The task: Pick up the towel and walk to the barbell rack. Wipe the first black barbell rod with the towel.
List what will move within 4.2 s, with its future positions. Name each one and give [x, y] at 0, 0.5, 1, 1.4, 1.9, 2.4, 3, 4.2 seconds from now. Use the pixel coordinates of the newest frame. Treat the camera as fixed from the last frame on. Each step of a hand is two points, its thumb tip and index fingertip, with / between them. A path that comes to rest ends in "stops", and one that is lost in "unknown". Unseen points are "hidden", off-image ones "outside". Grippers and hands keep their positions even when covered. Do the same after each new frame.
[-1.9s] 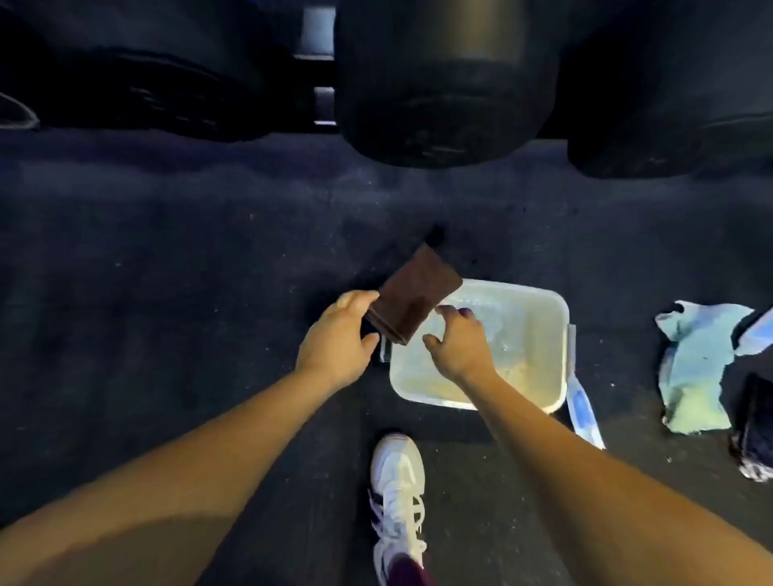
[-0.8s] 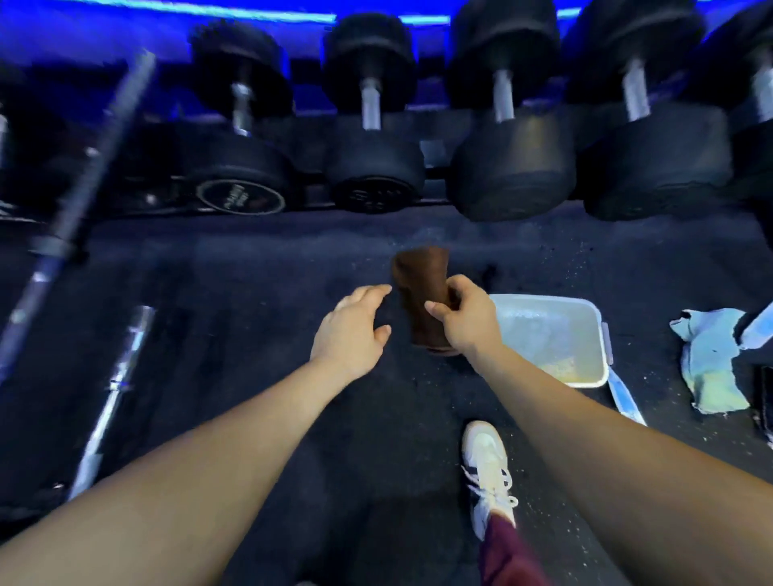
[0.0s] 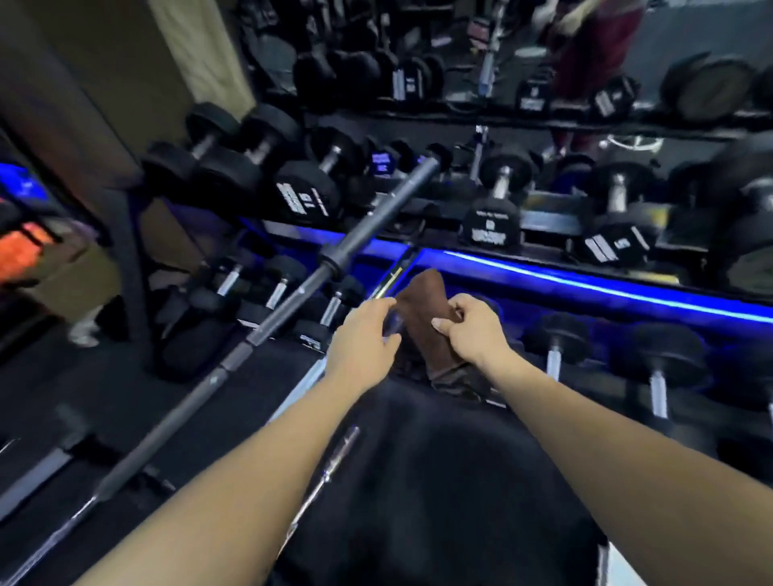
brown towel: [429, 324] [365, 225] [342, 236] [333, 234] [358, 217] [349, 217] [397, 178] [359, 214]
left hand: [395, 336]/[391, 300] [330, 249]/[316, 225] [334, 248]/[318, 239] [337, 250]/[316, 244] [337, 252]/[316, 242] [352, 238]/[333, 231] [366, 232]/[351, 218] [351, 256]/[324, 237]
right hand: [432, 321]/[440, 316] [370, 216]/[373, 212] [350, 226]/[348, 215] [340, 253]/[313, 232] [364, 228]/[341, 217] [357, 224]/[332, 222] [411, 185]/[385, 175] [370, 225]/[345, 217]

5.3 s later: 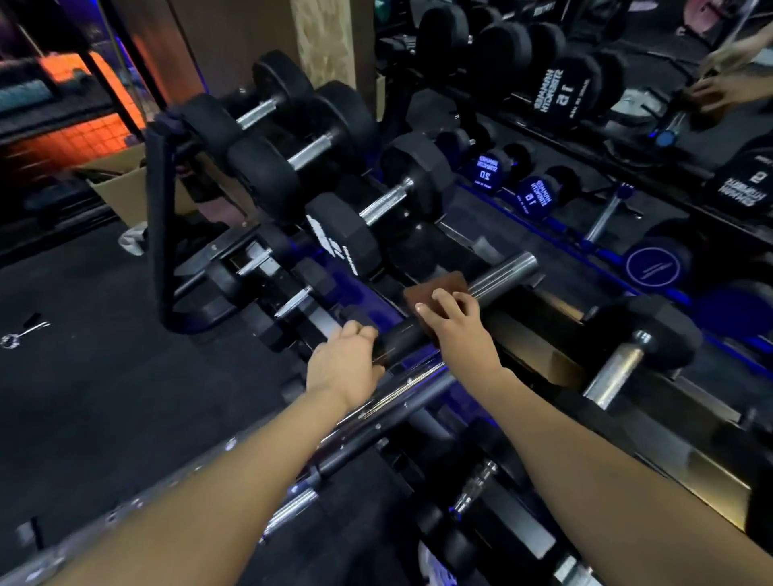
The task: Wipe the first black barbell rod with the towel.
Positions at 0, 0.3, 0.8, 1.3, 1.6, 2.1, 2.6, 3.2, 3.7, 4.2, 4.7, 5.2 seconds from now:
brown towel: [436, 301] [479, 280] [534, 262] [436, 338] [372, 384] [336, 387] [418, 326] [521, 267] [512, 289] [397, 358] [339, 399] [359, 375]
left hand: [384, 362]/[377, 325] [400, 349]/[406, 312] [397, 352]/[404, 314] [360, 374]/[362, 336] [309, 426]/[297, 372] [307, 412]/[293, 365] [331, 363]/[322, 336] [441, 330]/[442, 291] [435, 329]/[436, 293] [332, 392]/[327, 353] [311, 426]/[289, 375] [302, 395]/[292, 378]
right hand: [447, 335]/[421, 299] [484, 308]/[465, 274] [532, 283]/[518, 252] [438, 340]/[417, 315] [369, 383]/[351, 354] [336, 421]/[312, 375] [418, 361]/[396, 320] [518, 292]/[504, 257] [510, 295]/[500, 264] [392, 368]/[377, 331] [327, 423]/[314, 376] [353, 374]/[346, 346]

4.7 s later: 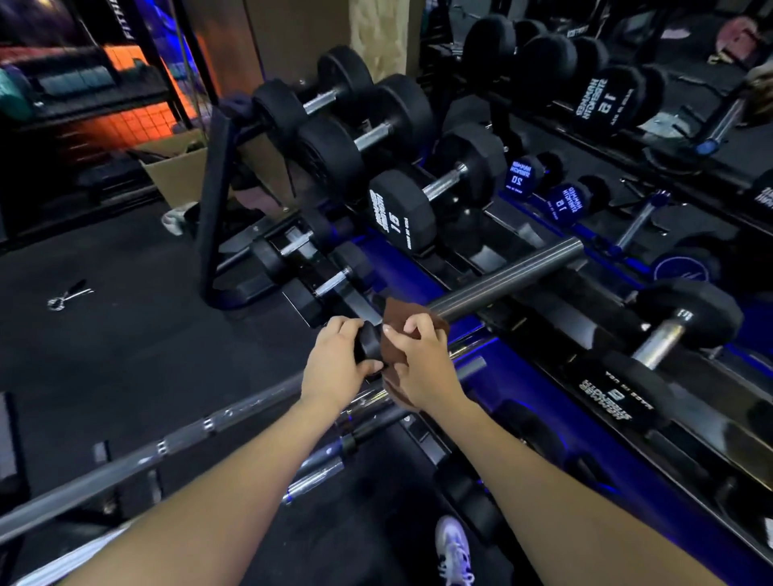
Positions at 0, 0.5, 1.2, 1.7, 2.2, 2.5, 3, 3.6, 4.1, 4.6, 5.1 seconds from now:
brown towel: [407, 342] [423, 324] [545, 263] [548, 267] [443, 310] [401, 323] [483, 275] [474, 270] [502, 262] [560, 244] [453, 298]
left hand: [382, 362]/[362, 319] [372, 338]/[359, 326] [471, 310]/[469, 270] [458, 305]/[457, 284] [395, 348]/[388, 310] [379, 358]/[376, 315] [410, 332]/[399, 304] [418, 335]/[425, 300] [420, 332]/[426, 300] [421, 329]/[426, 294] [403, 334]/[407, 304]
right hand: [396, 361]/[385, 320] [419, 323]/[412, 299] [546, 263]/[543, 246] [547, 262]/[550, 244] [443, 302]/[432, 290] [397, 336]/[380, 315] [483, 292]/[465, 269] [471, 287]/[449, 280] [503, 282]/[481, 265] [556, 267]/[545, 239] [440, 334]/[429, 294]

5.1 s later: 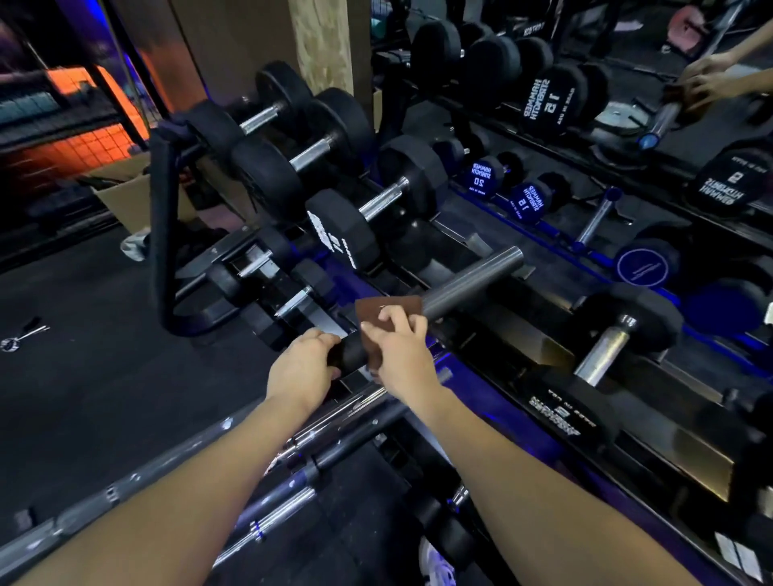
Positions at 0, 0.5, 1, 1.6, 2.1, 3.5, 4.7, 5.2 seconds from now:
brown towel: [386, 324] [362, 369] [402, 330] [392, 318] [486, 260] [333, 353] [362, 349] [418, 333]
left hand: [334, 368]/[339, 335] [319, 366]/[312, 336] [386, 318]/[374, 315] [371, 311]/[357, 309] [392, 338]/[385, 309] [316, 392]/[295, 360] [306, 377]/[293, 348] [307, 372]/[293, 346]
right hand: [375, 364]/[361, 322] [379, 366]/[356, 330] [420, 319]/[415, 300] [395, 360]/[383, 321] [494, 276]/[480, 244] [338, 381]/[323, 342] [350, 371]/[352, 331] [415, 341]/[435, 308]

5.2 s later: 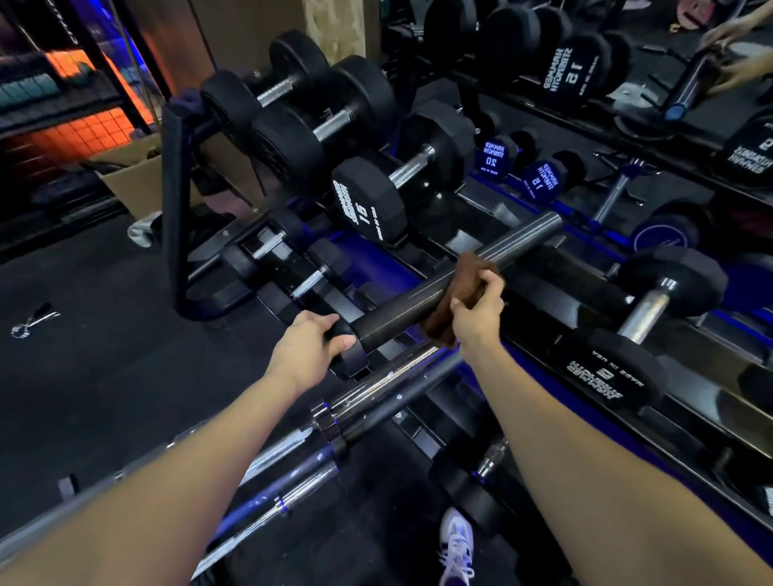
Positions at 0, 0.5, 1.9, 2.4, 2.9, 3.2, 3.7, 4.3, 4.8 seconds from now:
brown towel: [458, 297] [374, 340] [362, 370] [367, 374] [367, 376] [367, 386] [368, 390] stops
left hand: [351, 335]/[333, 311] [342, 349]/[325, 320] [330, 327]/[327, 320] [324, 322]/[328, 321] [320, 321]/[330, 322] [345, 359]/[339, 324] [353, 352]/[340, 319] [346, 348]/[339, 313] [343, 340]/[338, 316]
right hand: [455, 304]/[475, 271] [374, 343]/[366, 307] [355, 374]/[368, 337] [357, 378]/[375, 344] [357, 380]/[379, 350] [356, 387]/[378, 359] [359, 387]/[381, 359] [359, 386]/[379, 369] [362, 388]/[368, 373]

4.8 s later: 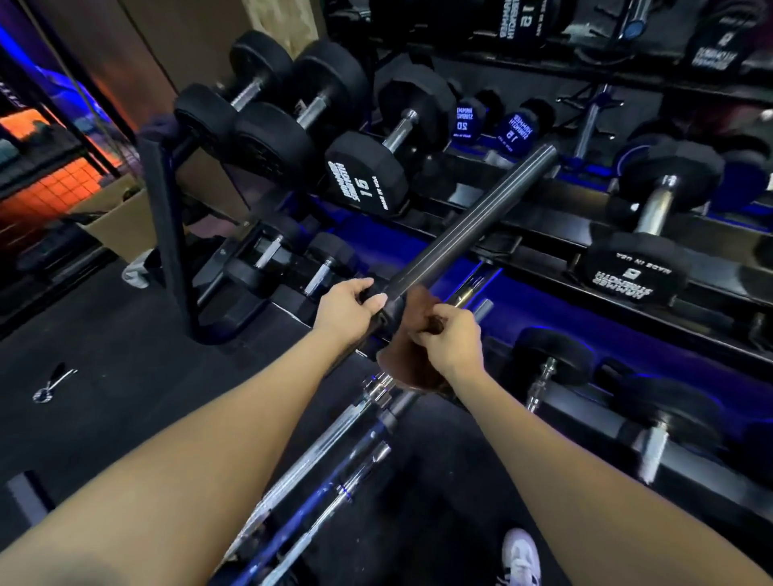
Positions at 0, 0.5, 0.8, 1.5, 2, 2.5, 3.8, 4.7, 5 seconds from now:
brown towel: [414, 341] [374, 332] [349, 320] [340, 324] [345, 342] [363, 330] [303, 381] [330, 360] [356, 332]
left hand: [383, 296]/[371, 279] [332, 343]/[320, 321] [304, 404]/[292, 370] [294, 400]/[286, 370] [302, 356]/[280, 335] [380, 338]/[351, 303] [305, 364]/[303, 356] [323, 336]/[318, 331] [349, 312]/[350, 309]
right hand: [412, 336]/[414, 323] [375, 329]/[369, 293] [339, 347]/[340, 308] [357, 365]/[342, 336] [323, 322]/[306, 306] [385, 330]/[351, 280] [396, 325]/[359, 278] [393, 327]/[357, 280] [387, 331]/[351, 284]

